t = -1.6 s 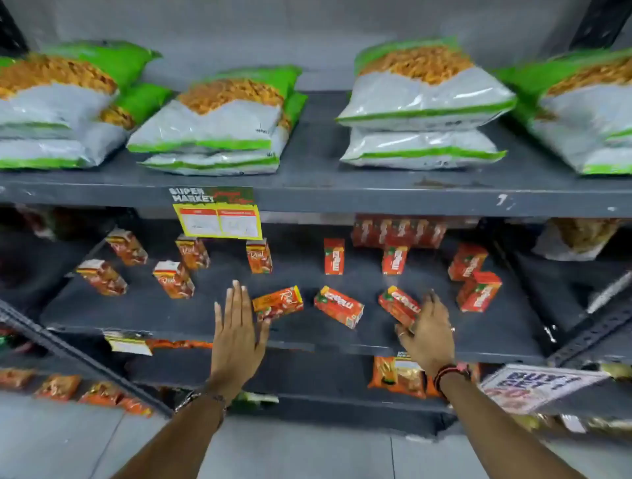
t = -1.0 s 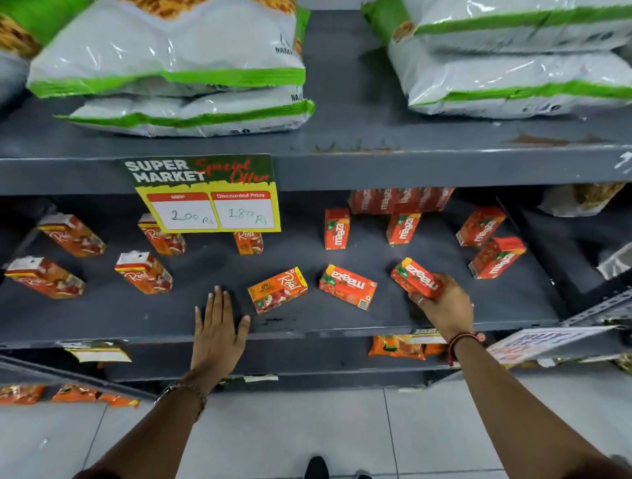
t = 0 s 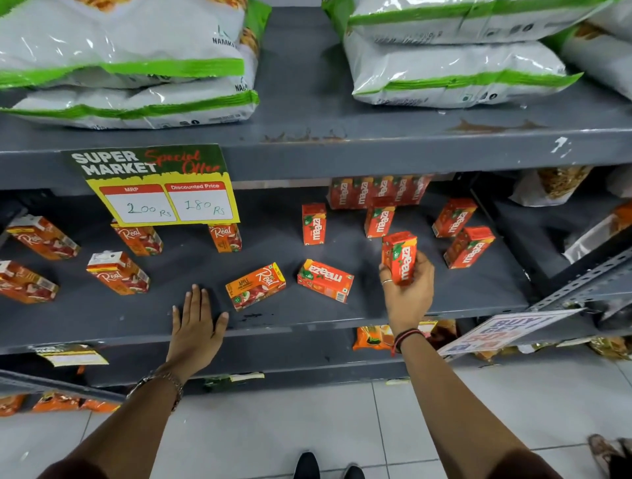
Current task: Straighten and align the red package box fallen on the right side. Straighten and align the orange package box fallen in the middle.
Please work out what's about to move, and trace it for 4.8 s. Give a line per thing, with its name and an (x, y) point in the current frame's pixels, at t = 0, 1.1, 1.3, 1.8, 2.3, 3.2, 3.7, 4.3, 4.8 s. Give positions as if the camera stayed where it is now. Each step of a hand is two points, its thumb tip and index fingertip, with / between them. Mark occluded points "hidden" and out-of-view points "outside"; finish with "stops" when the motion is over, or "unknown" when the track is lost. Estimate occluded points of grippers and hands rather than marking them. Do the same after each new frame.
red Maaza juice carton: (325, 279) (321, 277) (320, 278) (341, 258) (338, 270) (322, 264) stops
orange Real juice carton: (256, 285) (256, 285) (256, 285) (256, 285) (256, 285) (256, 285) (254, 283) (223, 274) (222, 272)
left hand: (222, 312)/(202, 289) (224, 312)/(203, 288) (223, 313)/(202, 289) (224, 313)/(203, 290) (224, 312)/(202, 289) (213, 319)/(197, 295) (159, 333)/(152, 302) stops
right hand: (380, 264)/(409, 256) (316, 292)/(335, 261) (317, 296)/(329, 270) (318, 268)/(354, 257) (313, 271)/(345, 262) (281, 308)/(304, 294) (224, 279)/(274, 294) (203, 290)/(235, 288) (205, 288)/(235, 284)

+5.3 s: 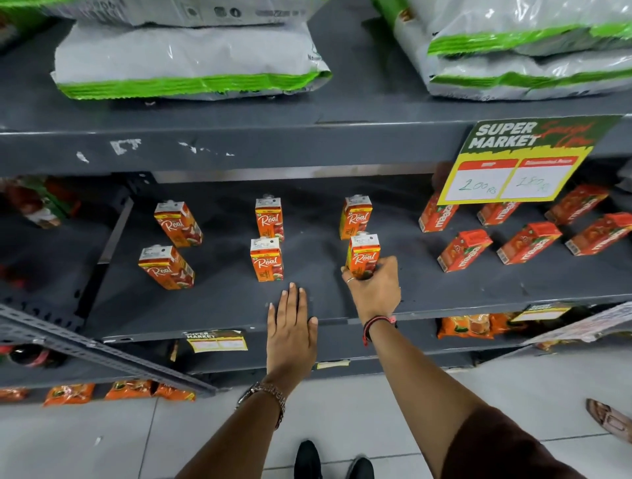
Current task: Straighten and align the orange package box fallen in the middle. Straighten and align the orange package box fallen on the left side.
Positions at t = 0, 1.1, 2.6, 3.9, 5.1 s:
red Maaza juice carton: (464, 250) (464, 250) (464, 250) (452, 249) (443, 249)
left hand: (310, 315)/(299, 286) (197, 274)/(172, 275) (290, 309)/(285, 290) (377, 267)/(358, 262) (548, 275)/(506, 256)
right hand: (342, 266)/(372, 266) (238, 276)/(270, 255) (452, 292)/(474, 274) (437, 262)/(454, 251) (587, 258)/(613, 244)

